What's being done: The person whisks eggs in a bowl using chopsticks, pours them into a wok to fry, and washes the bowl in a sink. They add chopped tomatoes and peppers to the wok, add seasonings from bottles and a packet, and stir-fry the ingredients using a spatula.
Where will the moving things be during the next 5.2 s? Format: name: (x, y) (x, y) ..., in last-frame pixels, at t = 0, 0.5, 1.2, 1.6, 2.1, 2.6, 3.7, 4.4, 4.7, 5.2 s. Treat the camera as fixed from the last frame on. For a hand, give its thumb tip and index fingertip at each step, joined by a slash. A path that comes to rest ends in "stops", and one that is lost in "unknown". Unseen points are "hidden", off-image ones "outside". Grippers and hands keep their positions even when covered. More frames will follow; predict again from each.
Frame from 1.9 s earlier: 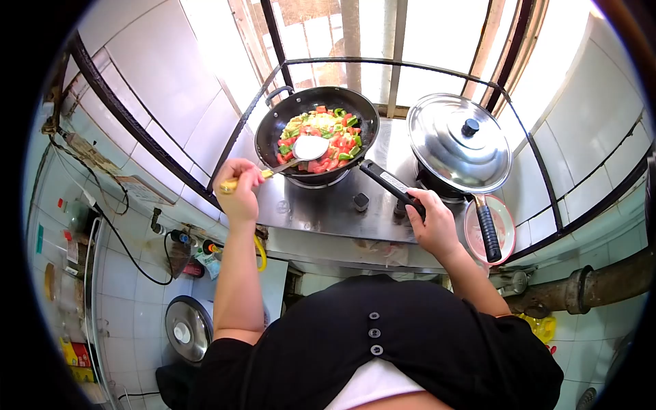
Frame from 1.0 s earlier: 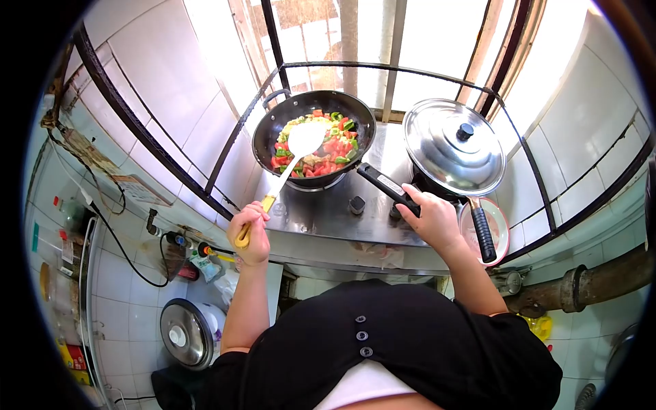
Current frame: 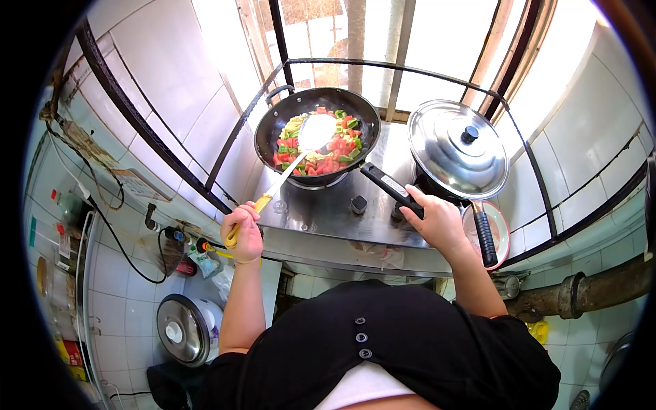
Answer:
metal spatula with yellow handle: (283, 177) (285, 177) (302, 174) (269, 150) (274, 158) (278, 139) (269, 146) (276, 152) (276, 171) (285, 145)
black wok with long handle: (318, 133) (317, 134) (323, 134) (323, 135) (325, 134) (328, 134) (331, 135) (340, 131) stops
left hand: (248, 219)/(246, 218) (258, 219)/(255, 219) (272, 175)/(271, 174) (243, 156)/(239, 157) (258, 154)/(257, 153) (254, 136)/(250, 138) (241, 114)/(236, 109) (268, 125)/(257, 129) (255, 178)/(261, 176) (235, 177)/(248, 155)

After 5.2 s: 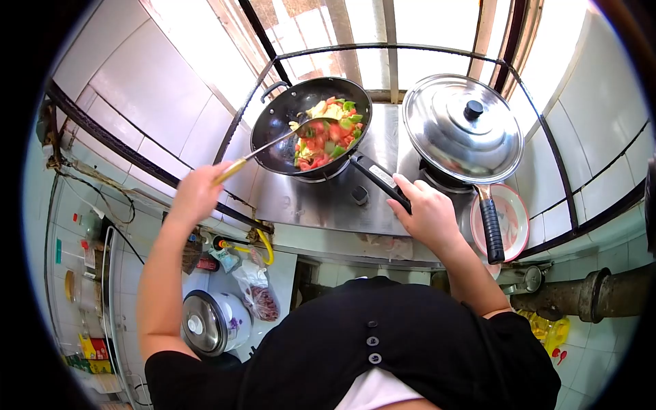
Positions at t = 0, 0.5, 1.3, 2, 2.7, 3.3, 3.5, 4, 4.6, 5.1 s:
metal spatula with yellow handle: (266, 147) (283, 107) (250, 133) (272, 144) (276, 147) (258, 145) (275, 138) (231, 155) (236, 139) (266, 125)
left hand: (222, 184)/(232, 162) (240, 120)/(255, 111) (218, 149)/(215, 145) (253, 166)/(250, 165) (221, 169)/(224, 155) (232, 149)/(220, 158) (251, 157)/(246, 157) (174, 181)/(183, 165) (215, 123)/(205, 126) (224, 154)/(223, 138)

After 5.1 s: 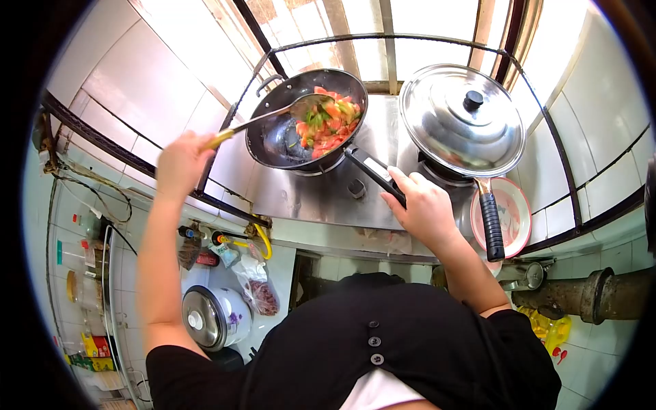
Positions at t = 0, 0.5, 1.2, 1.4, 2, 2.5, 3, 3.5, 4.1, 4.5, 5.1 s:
metal spatula with yellow handle: (258, 119) (275, 103) (247, 144) (261, 132) (263, 156) (283, 158) (284, 171) stops
sauce bottle with yellow and red label: (96, 346) (96, 346) (96, 346) (96, 346) (96, 346) (96, 346) (96, 346) (96, 346) (90, 344) (90, 357) (164, 314)
left hand: (215, 150)/(214, 134) (239, 120)/(238, 111) (201, 175)/(209, 158) (233, 180)/(239, 160) (240, 212)/(244, 188) (283, 211)/(278, 189) (222, 246)/(210, 228) (121, 342)/(112, 344) (96, 338)/(90, 359) (93, 347)/(90, 368) (180, 332)/(139, 316)
right hand: (387, 196)/(395, 170) (387, 197)/(394, 171) (384, 197)/(391, 170) (385, 199)/(393, 170) (388, 200)/(395, 166) (391, 204)/(395, 174) (301, 234)/(284, 208) (175, 313)/(152, 304) (156, 347)/(137, 343) (160, 344)/(141, 340) (119, 288)/(106, 260)

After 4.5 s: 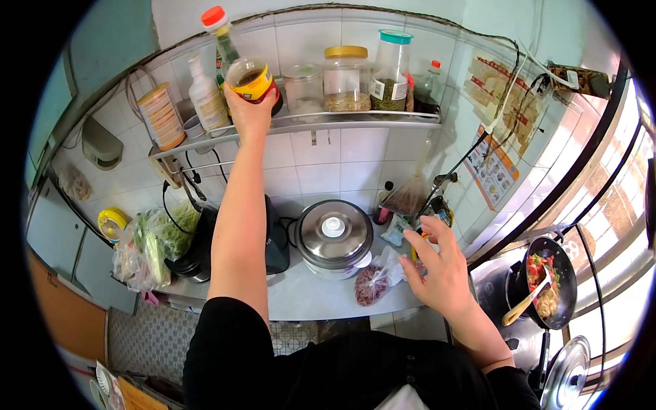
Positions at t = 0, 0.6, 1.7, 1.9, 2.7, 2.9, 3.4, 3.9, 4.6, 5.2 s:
sauce bottle with yellow and red label: (251, 80) (433, 253) (511, 308) (524, 291) (537, 275) (541, 273) (535, 272) (495, 296) (387, 276) (249, 63)
red bottle cap: (213, 16) (561, 237) (568, 384) (560, 389) (562, 399) (563, 400) (570, 390) (582, 299) (470, 245) hidden
left hand: (275, 88)/(231, 77) (425, 280)/(434, 226) (498, 328)/(522, 295) (513, 309)/(534, 275) (528, 291)/(546, 261) (532, 290)/(550, 260) (529, 291)/(542, 257) (481, 321)/(506, 276) (380, 305)/(376, 252) (276, 75)/(229, 61)
right hand: (404, 259)/(410, 234) (534, 250)/(549, 226) (554, 383)/(570, 374) (544, 386)/(557, 380) (541, 390)/(554, 384) (540, 391)/(553, 385) (547, 382)/(560, 376) (568, 298)/(574, 283) (454, 236)/(458, 219) (385, 276)/(395, 223)

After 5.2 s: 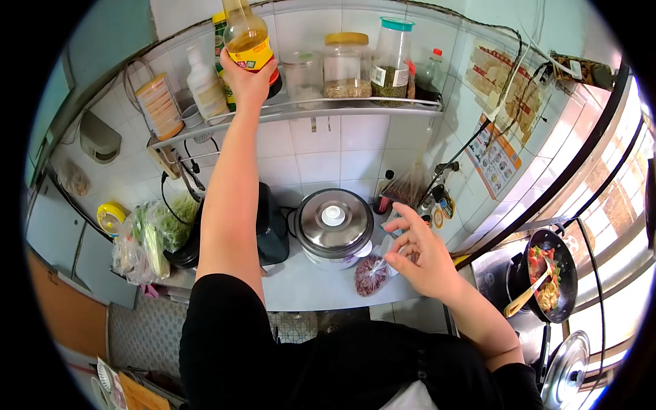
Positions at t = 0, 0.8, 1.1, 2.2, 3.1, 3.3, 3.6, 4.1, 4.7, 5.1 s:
sauce bottle with yellow and red label: (249, 49) (268, 79) stops
white and teal seasoning packet: (391, 242) (391, 242) (391, 242) (410, 217) (525, 299) (554, 314) (568, 318) (589, 284) (591, 273) (590, 267)
left hand: (275, 61)/(229, 47) (280, 85)/(243, 75) (383, 234)/(386, 227) (400, 225)/(398, 218) (455, 261)/(469, 268) (485, 289)/(498, 274) (513, 315)/(526, 282) (562, 273)/(569, 255) (572, 261)/(580, 246) (575, 262)/(582, 237)
right hand: (385, 260)/(395, 206) (422, 249)/(435, 214) (448, 272)/(454, 252) (432, 287)/(433, 278) (472, 309)/(475, 288) (490, 308)/(503, 295) (524, 317)/(532, 300) (543, 370)/(558, 365) (538, 370)/(554, 364) (538, 370)/(552, 364)

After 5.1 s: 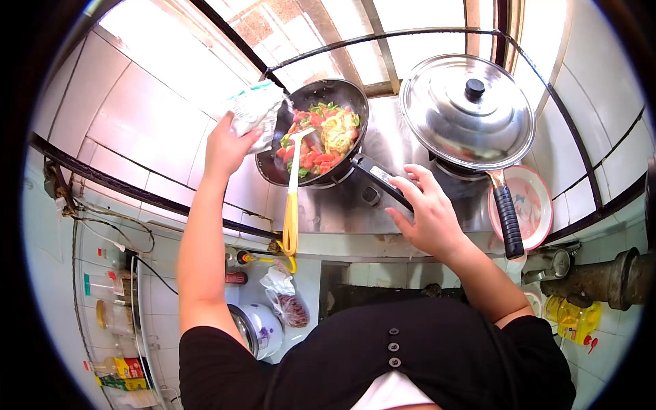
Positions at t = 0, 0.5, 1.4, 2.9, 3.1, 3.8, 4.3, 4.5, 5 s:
metal spatula with yellow handle: (293, 188) (293, 188) (293, 188) (293, 188) (293, 188) (248, 205) (233, 150) (261, 156) (274, 162)
white and teal seasoning packet: (255, 115) (237, 105) (214, 279) (270, 371) stops
left hand: (257, 131)/(236, 112) (239, 115)/(218, 102) (239, 284)/(215, 275) (263, 341)/(262, 338) (263, 290)/(252, 275) (216, 245)/(222, 221) (206, 143)/(200, 155) (230, 163)/(226, 175) (230, 206)/(230, 187)
right hand: (393, 212)/(397, 181) (394, 214)/(396, 179) (243, 283)/(228, 268) (246, 357)/(233, 352) (255, 322)/(236, 314) (390, 200)/(392, 176) (394, 205)/(392, 181) stops

